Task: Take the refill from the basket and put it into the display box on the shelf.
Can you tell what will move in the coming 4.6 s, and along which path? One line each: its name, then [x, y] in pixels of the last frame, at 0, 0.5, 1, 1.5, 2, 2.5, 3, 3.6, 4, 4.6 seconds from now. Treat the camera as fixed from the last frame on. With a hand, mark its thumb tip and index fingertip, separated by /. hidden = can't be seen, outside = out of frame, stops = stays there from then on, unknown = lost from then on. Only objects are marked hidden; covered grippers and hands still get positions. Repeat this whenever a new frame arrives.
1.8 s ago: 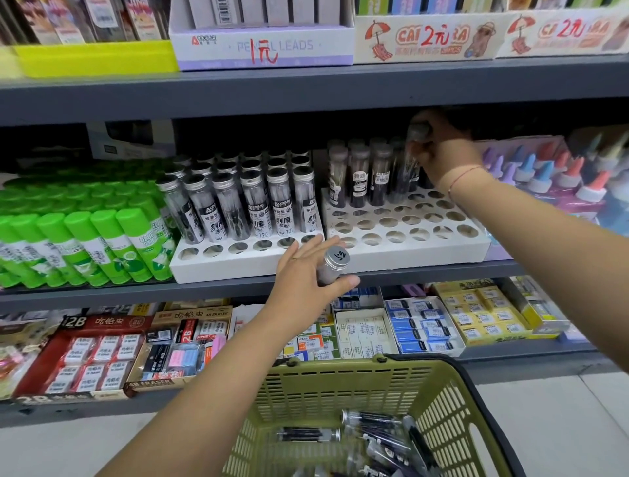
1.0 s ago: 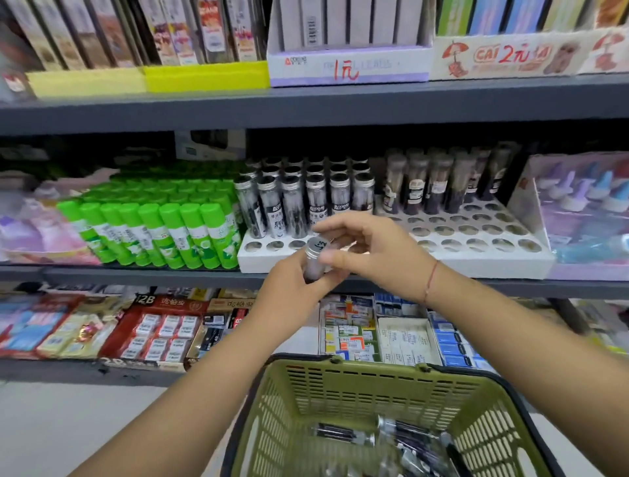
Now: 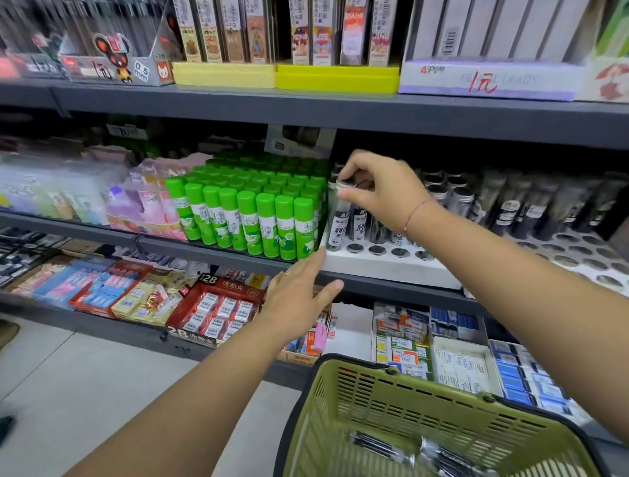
clear refill tube with grey cap: hidden hidden hidden hidden hidden outside [450, 427] [470, 345] [623, 209] [601, 203]
clear refill tube with grey cap: hidden hidden hidden hidden hidden hidden [444, 434] [449, 327] [535, 303] [573, 292]
silver-capped refill tube with label: hidden hidden hidden hidden hidden hidden hidden [416, 320] [491, 291] [526, 283]
left hand: [339, 278]/[324, 242] [339, 279]/[323, 243] [330, 301]/[318, 269] [317, 416]/[290, 385] [314, 416]/[288, 389] [315, 416]/[291, 391] [427, 413]/[391, 384] [457, 355]/[436, 335] [522, 341]/[489, 316] [549, 316]/[513, 258]
right hand: [338, 193]/[342, 183] [334, 195]/[330, 184] [368, 235]/[365, 214] outside outside outside [426, 423]/[406, 407] [463, 322]/[448, 308] [628, 189]/outside [608, 191]/[616, 166]

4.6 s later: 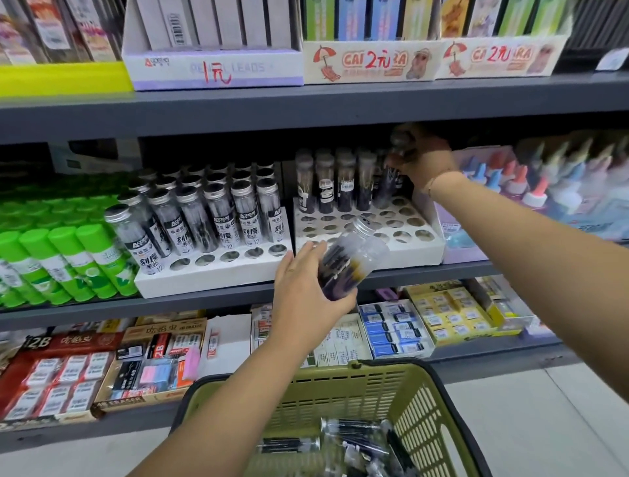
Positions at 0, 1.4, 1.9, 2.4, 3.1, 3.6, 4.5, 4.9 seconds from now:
clear refill tube with grey cap: [392, 170] [384, 181] stops
clear refill tube with grey cap: [354, 260] [420, 171] [409, 170] [406, 168] [404, 174] stops
silver-capped refill tube with label: [336, 258] [335, 243] [334, 246] [334, 245] [333, 244] [326, 222] [175, 224] [175, 236]
left hand: [356, 283]/[324, 236] [350, 263]/[322, 244] [348, 265]/[318, 240] [348, 264]/[317, 240] [347, 264]/[319, 241] [323, 277]/[304, 254] [173, 310]/[146, 267] [171, 309]/[145, 268]
right hand: [393, 159]/[395, 137] [424, 154]/[439, 135] [413, 154]/[416, 129] [411, 144]/[416, 120] [374, 182]/[373, 168] [324, 199]/[333, 172] [146, 212]/[149, 187] [146, 216]/[148, 201]

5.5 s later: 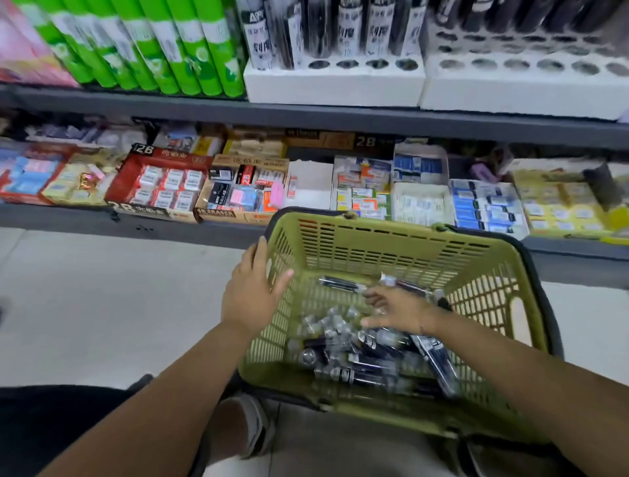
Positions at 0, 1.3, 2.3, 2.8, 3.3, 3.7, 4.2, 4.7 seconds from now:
clear refill tube with grey cap: hidden [373, 332] [493, 137] outside outside outside outside outside
clear refill tube with grey cap: hidden [385, 361] [470, 95] outside outside [448, 3] outside outside
clear refill tube with grey cap: hidden hidden [446, 89] [424, 32] [414, 32] [411, 36] [412, 28] [421, 36]
left hand: [291, 267]/[262, 235] [285, 257]/[258, 235] [464, 146]/[445, 141] [455, 101]/[428, 81] [451, 92]/[406, 73] [440, 100]/[406, 77] [448, 93]/[413, 71] [467, 75]/[433, 82]
right hand: [356, 327]/[363, 295] [356, 356]/[351, 326] [492, 55]/[474, 103] outside outside outside outside [469, 9]/outside

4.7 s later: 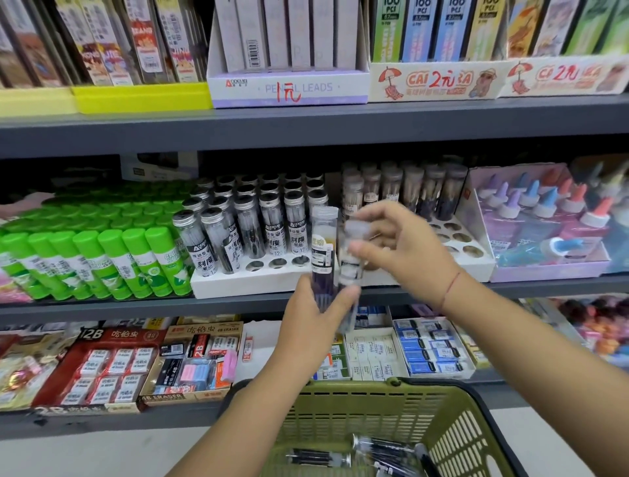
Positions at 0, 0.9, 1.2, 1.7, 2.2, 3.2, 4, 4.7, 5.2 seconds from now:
clear refill tube with grey cap: [350, 270] [374, 198] [373, 206] stops
clear refill tube with grey cap: [322, 256] [345, 253] [347, 254] [355, 255] [427, 188] [396, 207] hidden hidden hidden
left hand: [360, 284]/[341, 281] [366, 277]/[367, 266] [367, 277]/[366, 268] [373, 280]/[366, 279] [405, 293]/[381, 244] [399, 301]/[381, 253] [223, 450]/[194, 428] [218, 447]/[193, 432] [218, 446]/[194, 432]
right hand: [347, 247]/[352, 222] [372, 185]/[373, 163] [371, 194]/[372, 173] [373, 215]/[355, 203] [426, 175]/[444, 149] [393, 195]/[392, 180] outside outside outside

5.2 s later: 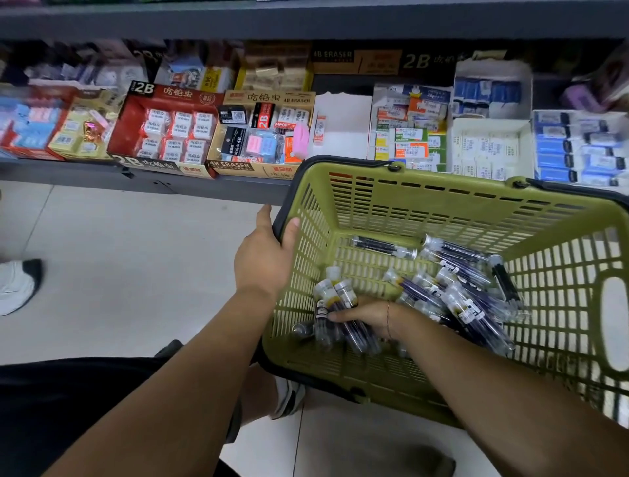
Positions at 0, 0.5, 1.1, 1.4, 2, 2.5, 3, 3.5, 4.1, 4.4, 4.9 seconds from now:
clear refill tube with grey cap: [356, 315] [381, 259] [482, 129] outside outside outside outside outside stops
clear refill tube with grey cap: [344, 298] [359, 237] [451, 72] outside outside outside outside outside outside outside outside
clear refill tube with grey cap: [338, 315] [365, 263] [454, 83] [526, 1] outside outside outside outside outside outside outside
left hand: [292, 215]/[266, 200] [304, 214]/[275, 196] [565, 26]/[505, 58] outside outside outside outside outside outside outside outside
right hand: [326, 323]/[327, 309] [346, 268]/[352, 253] [524, 66]/[486, 55] outside outside outside outside outside unknown

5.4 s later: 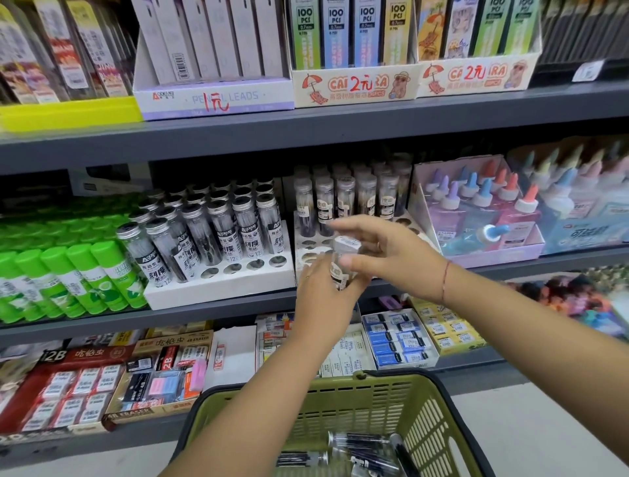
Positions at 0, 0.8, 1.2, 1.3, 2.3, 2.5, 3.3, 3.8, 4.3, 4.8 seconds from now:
clear refill tube with grey cap: [342, 263] [413, 189] [406, 200] [406, 200] hidden hidden [408, 198] stops
clear refill tube with grey cap: hidden hidden hidden hidden hidden outside [325, 447] [276, 384] [297, 388] [309, 314]
bunch of clear refill tubes: hidden hidden hidden hidden hidden hidden [308, 449] [252, 388] [262, 374] [269, 351]
left hand: [369, 265]/[349, 253] [384, 296]/[360, 246] [384, 296]/[361, 247] [384, 295]/[360, 247] [187, 454]/[171, 443] [187, 453]/[174, 442] [228, 440]/[198, 409] [287, 412]/[248, 369] [305, 392]/[285, 345] [305, 356]/[293, 346]
right hand: [338, 260]/[327, 228] [415, 172]/[416, 153] [410, 182]/[407, 171] [412, 182]/[407, 171] outside/[373, 467] outside/[376, 475] [302, 473]/[310, 450] [274, 359]/[273, 344] [282, 355]/[273, 344] [303, 291]/[306, 282]

